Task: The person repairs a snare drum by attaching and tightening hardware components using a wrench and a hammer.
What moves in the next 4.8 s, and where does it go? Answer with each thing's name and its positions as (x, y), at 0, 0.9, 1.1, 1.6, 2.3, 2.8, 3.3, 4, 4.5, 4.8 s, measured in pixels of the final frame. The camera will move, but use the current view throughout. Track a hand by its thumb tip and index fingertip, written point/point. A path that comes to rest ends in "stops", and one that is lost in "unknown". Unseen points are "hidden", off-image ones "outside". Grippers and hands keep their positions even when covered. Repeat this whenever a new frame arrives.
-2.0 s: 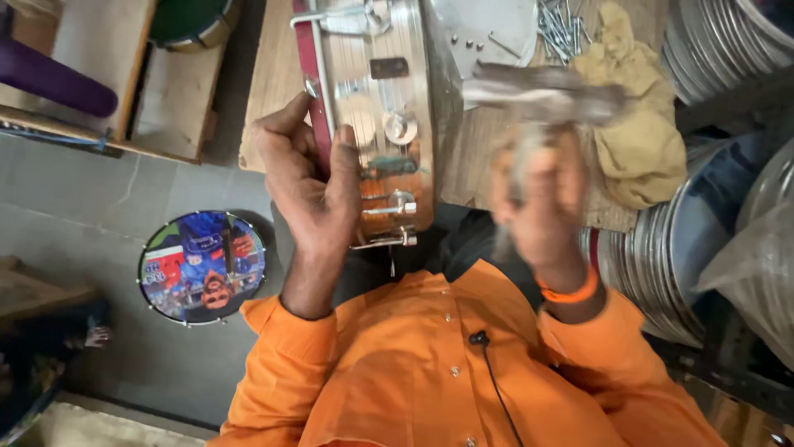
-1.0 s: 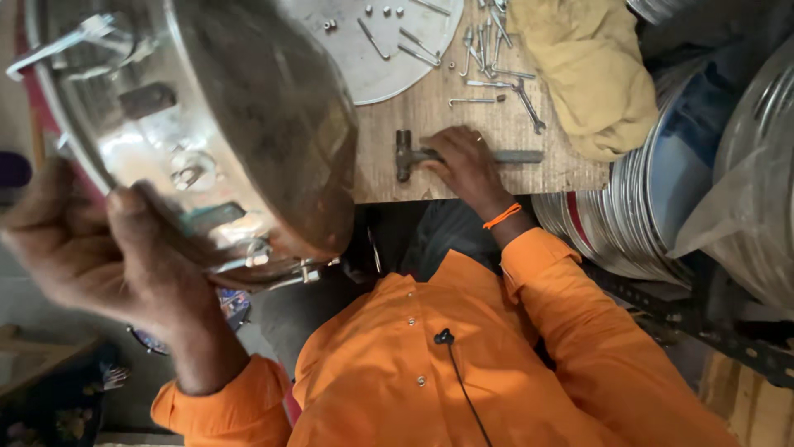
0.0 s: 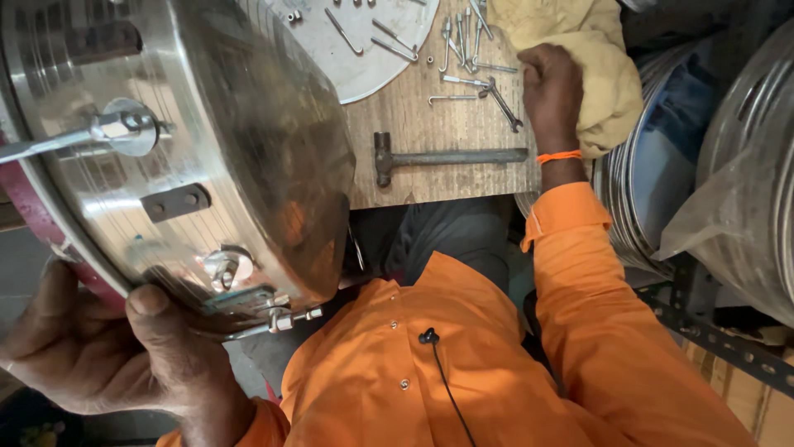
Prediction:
metal snare drum with red rim: (180, 168) (189, 158) (184, 162) (180, 156) (172, 154) (165, 149) (176, 167) (201, 237) (189, 259) (191, 265)
yellow cloth: (593, 62) (600, 65) (602, 66) (576, 58) (576, 56) (566, 61) stops
hooked metal tension rod: hidden hidden hidden hidden hidden hidden (481, 36) (254, 254) (113, 278) (145, 263)
small metal nut: hidden hidden hidden hidden hidden hidden hidden hidden (164, 265) (187, 260)
left hand: (150, 293)/(69, 289) (143, 275)/(73, 259) (147, 277)/(79, 263) (142, 277)/(71, 264) (138, 275)/(63, 267) (128, 268)/(51, 264) (147, 281)/(93, 270) (189, 274)/(92, 249) (186, 282)/(76, 267) (181, 282)/(93, 270)
right hand: (529, 61)/(522, 48) (531, 40)/(530, 17) (564, 31)/outside (581, 5)/outside (496, 31)/(499, 27) (474, 35)/(489, 25) outside (278, 250)/(266, 232) (148, 276)/(136, 264) (196, 282)/(172, 237)

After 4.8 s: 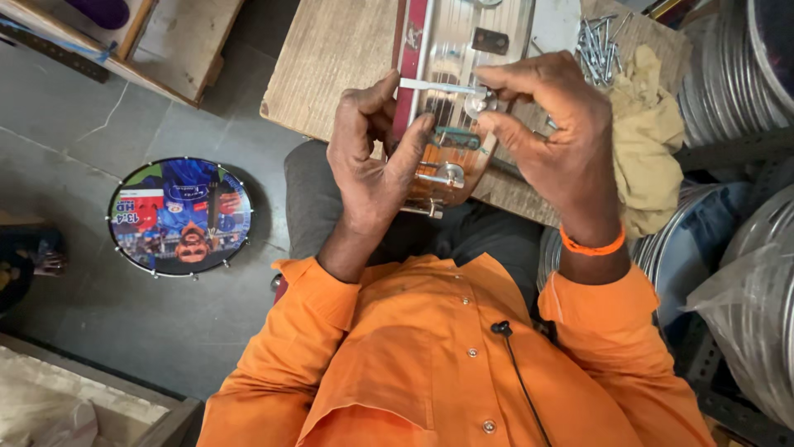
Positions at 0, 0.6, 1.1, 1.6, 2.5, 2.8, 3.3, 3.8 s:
metal snare drum with red rim: (457, 106) (458, 107) (457, 107) (460, 103) (452, 86) (448, 80) (451, 80) (443, 91)
hooked metal tension rod: (440, 86) (439, 87) (441, 92) (440, 100) (436, 95) (435, 90) (437, 77) (430, 73)
small metal nut: (481, 92) (481, 93) (478, 101) (478, 109) (472, 105) (477, 99) (465, 80) (458, 73)
left hand: (430, 119)/(396, 76) (430, 121)/(394, 81) (427, 118)/(392, 78) (427, 119)/(394, 88) (422, 110)/(390, 81) (421, 105)/(387, 76) (413, 86)/(414, 69) (411, 81)/(406, 65)
right hand: (471, 111)/(486, 72) (471, 118)/(490, 92) (472, 107)/(489, 92) (472, 112)/(485, 100) (449, 112)/(494, 65) (451, 107)/(473, 83) (465, 87)/(473, 71) (464, 75)/(468, 68)

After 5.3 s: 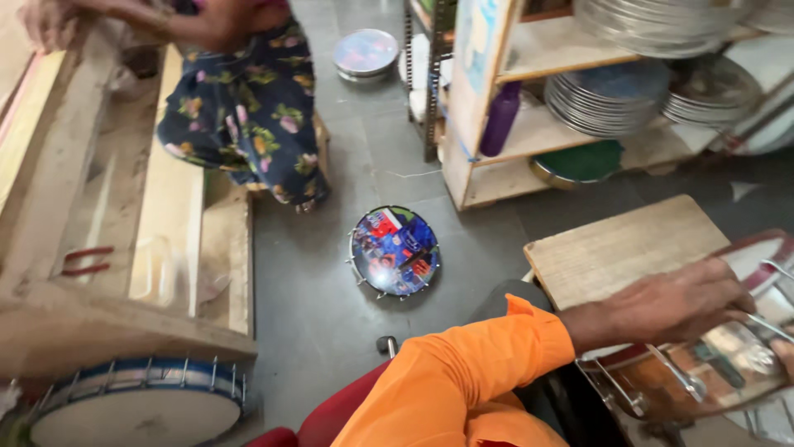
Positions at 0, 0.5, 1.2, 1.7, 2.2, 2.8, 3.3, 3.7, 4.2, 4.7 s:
metal snare drum with red rim: (707, 341) (666, 360) (772, 349) outside outside outside outside outside outside outside
hooked metal tension rod: (769, 327) (780, 329) outside outside outside outside outside outside outside outside
left hand: (737, 323)/(748, 310) (733, 306)/(737, 289) (748, 318)/(767, 304) outside outside outside outside outside outside (788, 341)/outside

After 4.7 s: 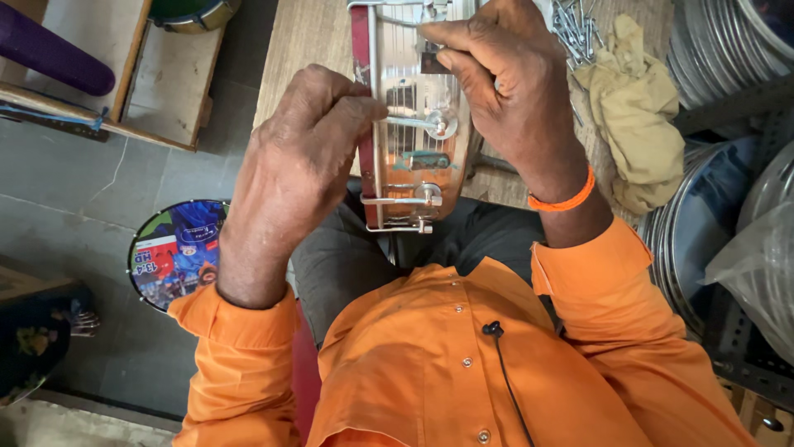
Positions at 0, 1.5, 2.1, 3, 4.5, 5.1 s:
metal snare drum with red rim: (412, 118) (410, 121) (394, 117) (388, 123) (404, 123) (406, 125)
hooked metal tension rod: (407, 122) (398, 123) (376, 118) (378, 116) stops
small metal nut: hidden hidden (463, 106) (433, 120) stops
left hand: (357, 124)/(373, 110) (356, 132)/(354, 114) (381, 162)/(343, 122) (371, 123)/(365, 103) (358, 131)/(329, 100) (359, 137)/(328, 107)
right hand: (447, 50)/(433, 32) (446, 48)/(434, 27) (460, 100)/(467, 94) (429, 121)/(434, 104) stops

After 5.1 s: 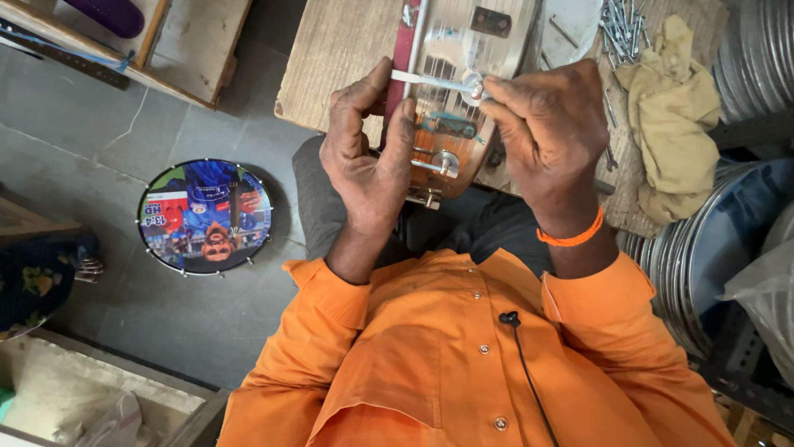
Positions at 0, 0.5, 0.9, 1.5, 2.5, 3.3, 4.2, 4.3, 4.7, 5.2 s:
metal snare drum with red rim: (459, 99) (453, 101) (451, 103) (458, 100) (451, 64) (417, 87) (470, 94) (464, 98) (472, 97) (493, 86)
hammer: (603, 187) (603, 187) (603, 187) (603, 187) (603, 187) (536, 143) (559, 178) stops
hooked metal tension rod: (431, 81) (429, 76) (430, 83) (437, 82) (457, 77) (375, 65) (448, 2) outside outside outside
small metal nut: (484, 93) (484, 90) (483, 98) (488, 102) (527, 75) hidden hidden hidden hidden hidden
small open-ended wrench: (610, 156) (610, 156) (610, 156) (610, 156) (610, 156) (610, 156) (637, 142) (639, 140) (669, 162) (589, 162)
left hand: (410, 107)/(383, 73) (405, 104)/(380, 69) (407, 108)/(380, 71) (412, 107)/(388, 65) (438, 108)/(409, 72) (359, 77)/(324, 46) (423, 31)/(390, 5) (426, 28)/(398, 6) (449, 10)/outside outside
right hand: (484, 101)/(493, 82) (484, 99)/(489, 75) (475, 112)/(483, 80) (470, 115)/(479, 75) (533, 97)/(528, 93) (547, 149)/(547, 140) (621, 159)/(638, 147) (628, 157)/(643, 136) (656, 155)/(663, 146) (610, 135)/(645, 133)

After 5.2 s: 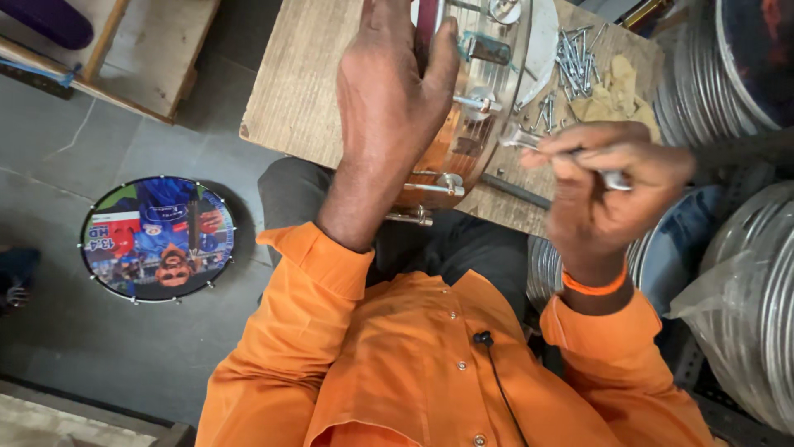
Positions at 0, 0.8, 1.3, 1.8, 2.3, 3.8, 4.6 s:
metal snare drum with red rim: (459, 106) (457, 108) (453, 109) (431, 94) (440, 105) (417, 83) (446, 77)
hooked metal tension rod: (466, 6) (466, 13) (451, 9) outside outside outside outside
small open-ended wrench: (564, 155) (424, 118) (471, 110) outside hidden hidden (552, 120)
left hand: (448, 26)/(416, 4) (454, 33)/(416, 11) (435, 34)/outside (427, 45)/outside (431, 38)/outside (420, 46)/outside (442, 45)/outside
right hand: (564, 150)/(593, 148) (462, 186)/(478, 203) (480, 185)/(500, 186) outside/(496, 0) (508, 202)/(520, 192) outside (567, 140)/(600, 125)

